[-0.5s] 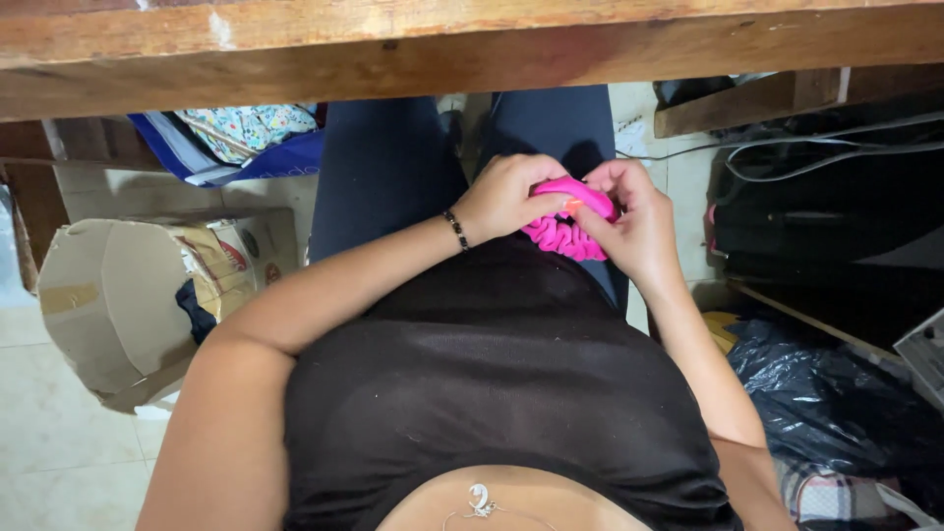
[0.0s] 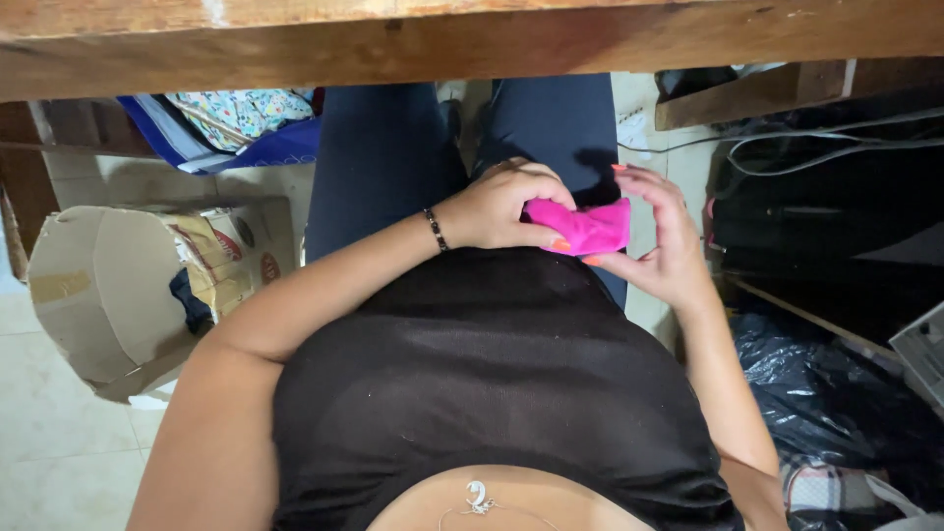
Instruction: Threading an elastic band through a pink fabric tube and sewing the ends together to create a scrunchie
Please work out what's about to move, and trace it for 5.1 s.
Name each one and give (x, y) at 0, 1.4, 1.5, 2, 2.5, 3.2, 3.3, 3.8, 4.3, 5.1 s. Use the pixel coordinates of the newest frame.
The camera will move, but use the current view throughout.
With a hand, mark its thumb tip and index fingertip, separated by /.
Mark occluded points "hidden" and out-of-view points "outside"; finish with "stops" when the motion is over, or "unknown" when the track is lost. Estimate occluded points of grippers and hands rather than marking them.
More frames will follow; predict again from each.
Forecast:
pink fabric scrunchie: (581, 227) (578, 232) (574, 231) (578, 226) (577, 198) (565, 206) (564, 214) (570, 197) (591, 204) (572, 203)
left hand: (565, 247)/(569, 207) (565, 233)/(558, 228) (565, 235)/(558, 229) (572, 241)/(563, 229) (566, 181)/(568, 189) (565, 169)/(563, 187) (577, 179)/(579, 192) (561, 171)/(578, 176) (526, 133)/(567, 174) (554, 187)/(546, 167)
right hand: (579, 253)/(613, 188) (578, 245)/(589, 224) (576, 243)/(581, 232) (567, 229)/(605, 212) (581, 226)/(596, 183) (598, 201)/(610, 182) (590, 205)/(599, 193) (624, 184)/(619, 178) (606, 216)/(626, 187) (609, 179)/(618, 179)

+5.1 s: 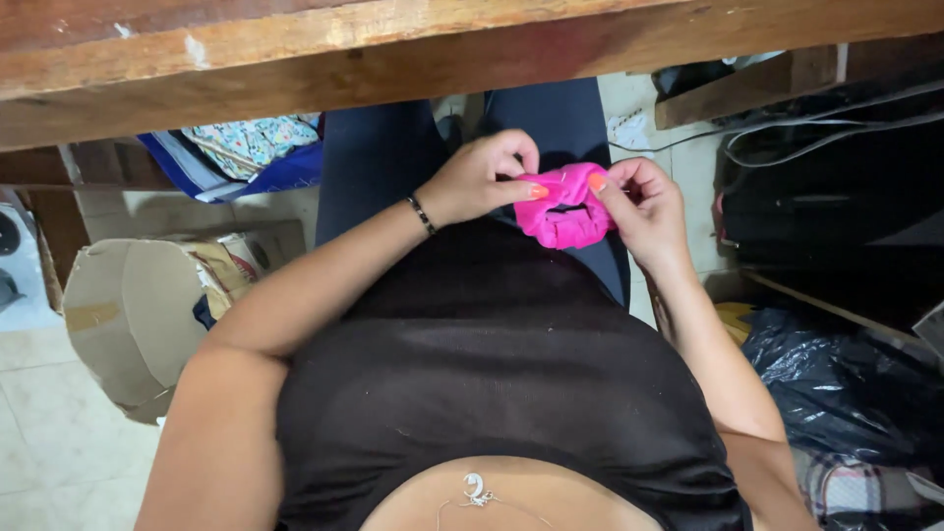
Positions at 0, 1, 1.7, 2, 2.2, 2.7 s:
pink fabric scrunchie: (563, 205) (560, 199) (580, 212) (591, 245) (577, 242) (559, 181)
left hand: (543, 190)/(535, 171) (515, 175)/(513, 173) (546, 244)/(569, 195) (531, 305)/(507, 231) (495, 305)/(448, 247) (543, 175)/(536, 127)
right hand: (599, 179)/(608, 179) (605, 207)/(620, 193) (590, 227)/(619, 194) (625, 264)/(628, 212) (653, 249)/(664, 215) (606, 170)/(610, 139)

